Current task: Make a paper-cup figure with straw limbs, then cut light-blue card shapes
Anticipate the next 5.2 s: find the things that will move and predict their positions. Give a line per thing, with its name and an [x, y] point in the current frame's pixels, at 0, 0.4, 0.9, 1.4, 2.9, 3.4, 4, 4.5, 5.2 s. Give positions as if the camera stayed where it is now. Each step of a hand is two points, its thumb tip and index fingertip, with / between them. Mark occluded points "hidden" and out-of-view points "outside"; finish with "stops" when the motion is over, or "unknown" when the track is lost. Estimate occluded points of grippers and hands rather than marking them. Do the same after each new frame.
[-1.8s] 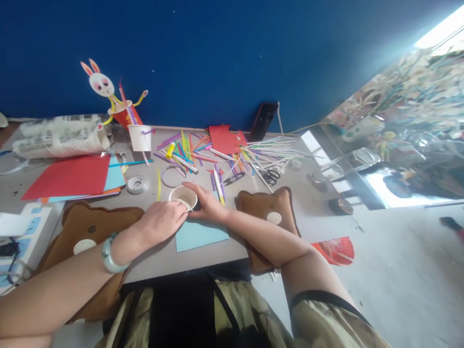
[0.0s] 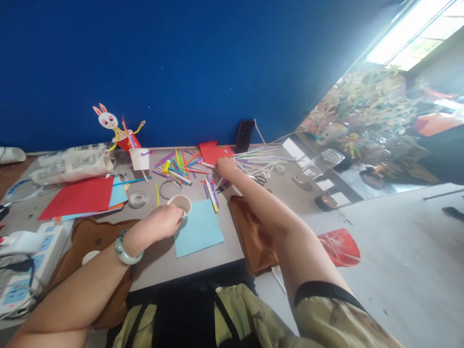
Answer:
white paper cup: [180, 206] [181, 206] [182, 206] [187, 208] hidden [191, 212] [184, 207] stops
white marker with pink end: [210, 165] [209, 159] [181, 175] [170, 183] [177, 188] [190, 187] [207, 209] [198, 231] [183, 239]
right hand: [217, 167]/[218, 166] [212, 166]/[213, 166] [175, 182]/[177, 184] [166, 190]/[167, 190] [174, 195]/[175, 197] [180, 192]/[185, 195] [193, 209]/[198, 211] [188, 231]/[190, 230] [183, 232]/[178, 231]

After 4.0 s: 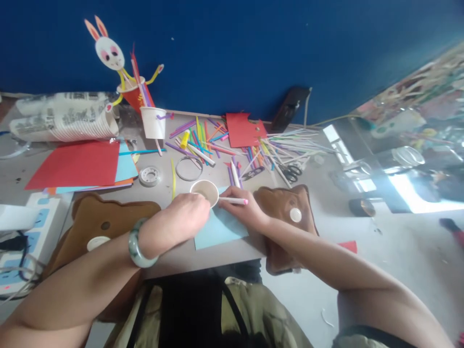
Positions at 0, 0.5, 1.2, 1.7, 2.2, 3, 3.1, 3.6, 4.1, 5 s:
white paper cup: [204, 194] [202, 193] [203, 194] [203, 192] [203, 192] [202, 191] [202, 191] [202, 192] [202, 192] [188, 160]
white marker with pink end: [233, 201] [221, 226] [198, 229] [205, 232] [208, 236] [196, 226] [197, 227] [209, 228] [228, 219] [223, 234]
right hand: [218, 200]/[222, 202] [210, 225]/[211, 222] [200, 221]/[193, 218] [208, 225]/[200, 224] [206, 227]/[196, 221] [198, 222]/[196, 222] [196, 221]/[193, 221] [204, 224]/[196, 220] [217, 219]/[212, 214] [225, 233]/[212, 224]

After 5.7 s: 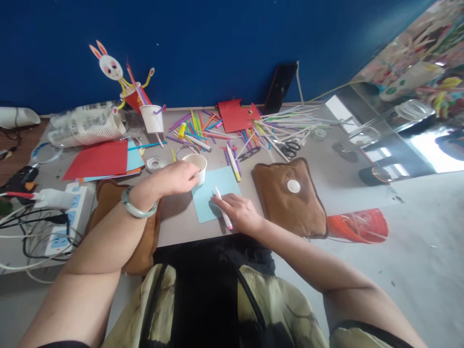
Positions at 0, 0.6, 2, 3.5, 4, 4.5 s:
white paper cup: [194, 168] [201, 175] [195, 165] [203, 174] [191, 161] [193, 161]
white marker with pink end: [223, 208] [223, 208] [219, 207] [212, 211] [214, 206] [215, 206]
left hand: [198, 177]/[189, 185] [200, 186]/[200, 193] [196, 176]/[196, 184] [200, 189]/[205, 192] [191, 173]/[186, 179] [197, 174]/[184, 179]

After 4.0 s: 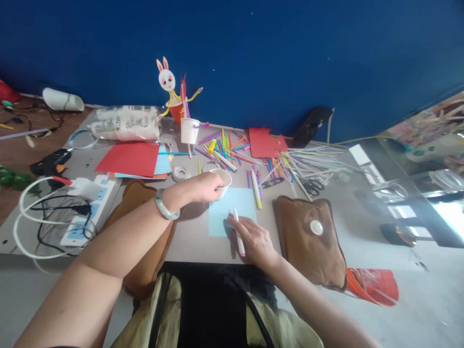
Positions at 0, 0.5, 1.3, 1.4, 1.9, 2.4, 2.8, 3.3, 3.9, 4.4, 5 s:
white marker with pink end: [239, 233] [239, 233] [238, 232] [242, 230] [279, 193] [278, 196] stops
white marker with yellow end: [256, 189] [256, 189] [256, 189] [256, 189] [256, 189] [256, 189] [256, 189] [260, 194] [269, 174] [224, 146] [205, 159]
left hand: [218, 192]/[213, 197] [223, 193]/[212, 196] [224, 196]/[218, 203] [223, 196]/[217, 203] [223, 197]/[216, 202] [222, 197]/[217, 201] [221, 197]/[217, 202] [225, 197]/[219, 202] [226, 199]/[221, 205] [223, 197]/[222, 203] [216, 201]/[224, 208]
right hand: [242, 236]/[229, 219] [239, 233]/[228, 220] [240, 236]/[228, 220] [243, 232]/[231, 218] [285, 199]/[273, 187] [268, 191]/[267, 190] [269, 183]/[268, 183] [257, 189]/[260, 188] [264, 165]/[254, 164] [217, 148]/[220, 155] [203, 168]/[208, 170]

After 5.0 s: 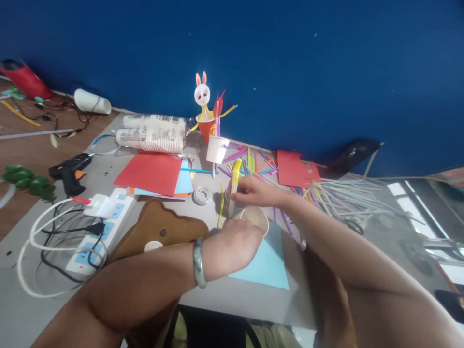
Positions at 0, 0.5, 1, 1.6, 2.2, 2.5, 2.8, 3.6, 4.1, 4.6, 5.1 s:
white paper cup: [254, 221] [254, 220] [254, 220] [248, 217] [247, 214] [250, 217] [252, 218] [252, 219] [253, 219] stops
white marker with yellow end: [234, 186] [235, 186] [242, 192] [264, 191] [283, 225] [269, 251] [260, 260] [234, 257] [244, 264] [261, 260] [259, 274]
left hand: [242, 238]/[249, 246] [242, 236]/[248, 247] [249, 233]/[249, 243] [245, 231]/[240, 236] [249, 231]/[239, 233] [254, 232]/[241, 236] [256, 233]/[243, 239] [260, 234]/[244, 238] [262, 234]/[244, 239] stops
right hand: [230, 196]/[236, 199] [234, 200]/[236, 203] [240, 197]/[242, 200] [255, 200]/[257, 204] [275, 227]/[273, 228] [266, 252]/[265, 249] [257, 263]/[256, 259] [237, 252]/[233, 248] [244, 262]/[243, 263] [261, 261]/[258, 258] [258, 276]/[252, 265]

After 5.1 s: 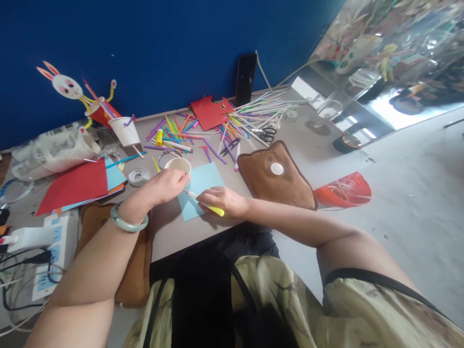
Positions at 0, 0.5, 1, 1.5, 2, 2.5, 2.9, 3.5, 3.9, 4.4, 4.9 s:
white paper cup: [178, 168] [157, 148] [149, 139] [156, 145] [168, 155] [172, 159] [173, 158] [168, 151] [195, 177] [182, 169] [184, 170]
white marker with yellow end: [207, 204] [209, 202] [211, 202] [218, 205] [219, 203] [224, 197] stops
left hand: [190, 175]/[182, 189] [165, 146]/[161, 164] [159, 141]/[160, 156] [163, 143]/[162, 163] [175, 152]/[168, 173] [179, 156]/[171, 177] [187, 164]/[179, 180] [169, 147]/[166, 170] [205, 183]/[199, 193] [190, 166]/[181, 184] [196, 172]/[186, 188]
right hand: [202, 205]/[197, 201] [210, 211]/[200, 206] [213, 210]/[203, 206] [218, 211]/[208, 208] [220, 212]/[209, 206] [220, 206]/[213, 200] stops

